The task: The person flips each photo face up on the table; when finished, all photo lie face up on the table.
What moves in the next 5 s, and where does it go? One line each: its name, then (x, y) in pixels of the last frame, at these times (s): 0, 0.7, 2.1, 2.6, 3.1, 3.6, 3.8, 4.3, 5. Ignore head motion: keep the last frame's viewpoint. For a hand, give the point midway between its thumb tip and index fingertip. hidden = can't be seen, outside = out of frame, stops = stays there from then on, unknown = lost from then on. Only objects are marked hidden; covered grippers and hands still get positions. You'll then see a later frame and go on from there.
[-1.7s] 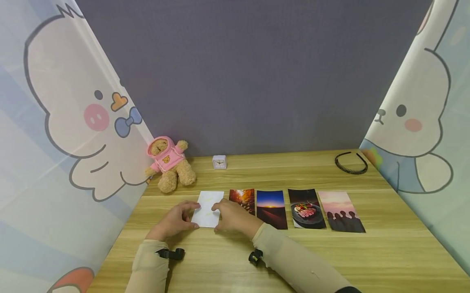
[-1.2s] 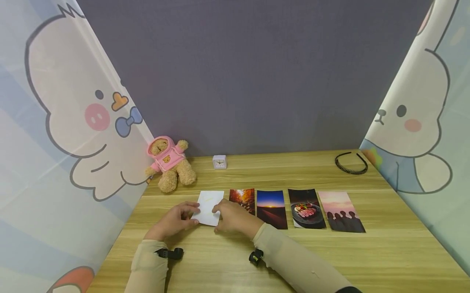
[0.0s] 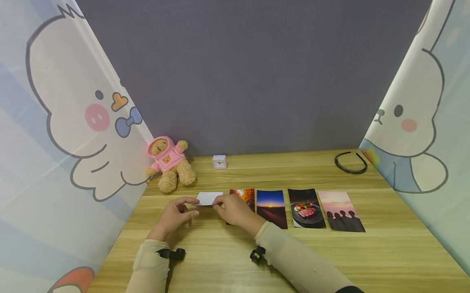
ramen bowl photo with white back: (209, 199) (200, 198) (204, 196) (205, 196) (205, 196) (205, 197) (206, 198) (207, 205) (207, 206)
right hand: (210, 211) (208, 203) (215, 198) (215, 198) (215, 197) (216, 196) stops

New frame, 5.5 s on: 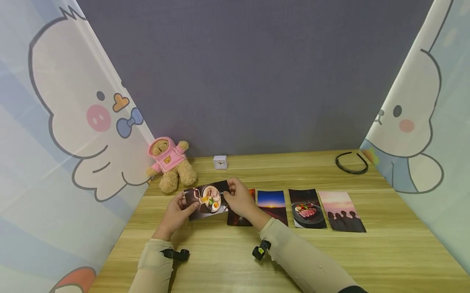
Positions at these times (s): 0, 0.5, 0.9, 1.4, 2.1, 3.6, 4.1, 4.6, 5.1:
ramen bowl photo with white back: (206, 200) (208, 197) (209, 201) (211, 205) (210, 203) (208, 187) (209, 188) (209, 190) (211, 195)
right hand: (222, 191) (224, 190) (221, 190) (218, 195) (217, 197) (220, 193) (220, 193) (220, 194) (221, 201)

